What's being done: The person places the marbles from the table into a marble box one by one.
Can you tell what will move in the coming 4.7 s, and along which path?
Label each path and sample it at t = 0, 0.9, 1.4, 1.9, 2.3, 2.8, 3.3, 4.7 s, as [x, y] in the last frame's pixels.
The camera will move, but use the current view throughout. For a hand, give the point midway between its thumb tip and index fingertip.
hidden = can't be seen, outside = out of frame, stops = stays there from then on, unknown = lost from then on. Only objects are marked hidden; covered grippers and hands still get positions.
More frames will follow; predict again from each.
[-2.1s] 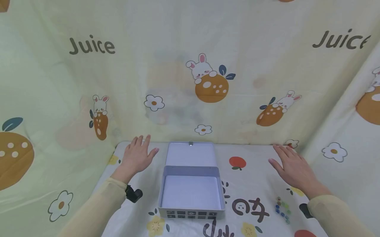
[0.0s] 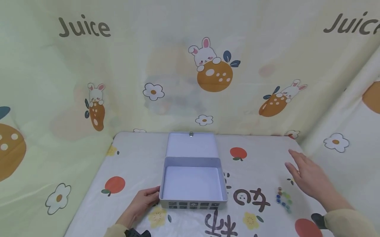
green glass marble: [290, 202] [290, 202] [289, 203] [288, 202] [294, 197] [283, 191] [224, 174] [183, 195]
right hand: [290, 155] [295, 197] [291, 201] [291, 201] [295, 196] [285, 189] [231, 173] [279, 181]

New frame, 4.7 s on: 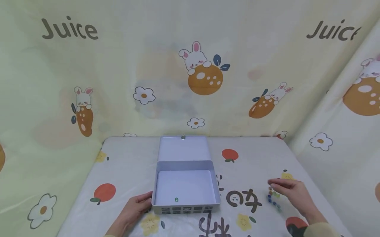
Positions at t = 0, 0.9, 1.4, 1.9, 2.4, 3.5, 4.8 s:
lime green glass marble: [278, 196] [278, 196] [278, 195] [284, 187] [237, 175] [197, 194] [197, 194]
right hand: [271, 181] [282, 192] [280, 192] [286, 184] [241, 171] [201, 164] [280, 198]

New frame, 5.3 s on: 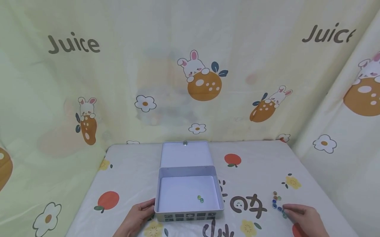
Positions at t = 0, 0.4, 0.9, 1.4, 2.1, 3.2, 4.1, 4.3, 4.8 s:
teal blue glass marble: [283, 211] [283, 210] [284, 210] [275, 197] [205, 175] [203, 190] stops
right hand: [284, 206] [284, 207] [284, 207] [277, 190] [211, 171] [237, 168] [288, 209] [287, 210] [285, 213]

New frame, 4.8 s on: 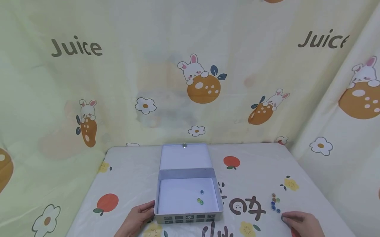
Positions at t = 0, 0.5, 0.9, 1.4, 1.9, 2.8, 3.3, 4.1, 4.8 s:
grey-blue glass marble: [283, 217] [283, 212] [265, 195] [205, 175] [189, 178] [200, 197] stops
right hand: [283, 215] [284, 208] [268, 190] [212, 172] [197, 172] [243, 172] [281, 190] [278, 206] [279, 205]

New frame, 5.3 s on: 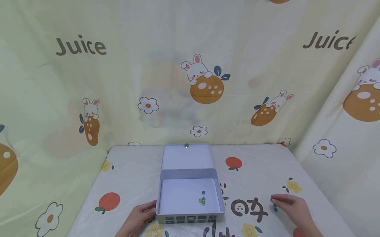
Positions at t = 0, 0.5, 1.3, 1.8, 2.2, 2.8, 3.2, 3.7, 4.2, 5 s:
dark blue glass marble: [272, 199] [228, 178] [207, 207] stops
clear greenish glass marble: [280, 202] [280, 202] [280, 202] [280, 202] [280, 202] [280, 202] [280, 202] [279, 201] [283, 196] [247, 179]
right hand: [274, 195] [233, 175] [199, 172] [213, 170] [258, 174] [283, 189] [282, 197] [281, 198] [285, 193] [251, 173]

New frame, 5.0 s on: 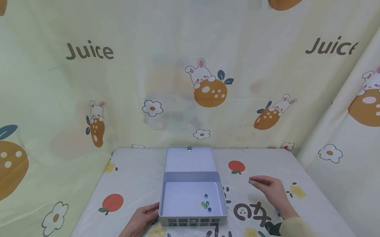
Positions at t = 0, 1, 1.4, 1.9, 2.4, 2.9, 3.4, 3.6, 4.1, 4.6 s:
clear greenish glass marble: [250, 182] [198, 203] stops
amber glass marble: [279, 202] [279, 202] [279, 202] [279, 202] [279, 202] [279, 202] [278, 200] [278, 200] [277, 195] [253, 184]
right hand: [254, 177] [201, 172] [203, 172] [234, 170] [282, 183] [284, 192] [281, 198] [281, 198] [280, 191] [257, 180]

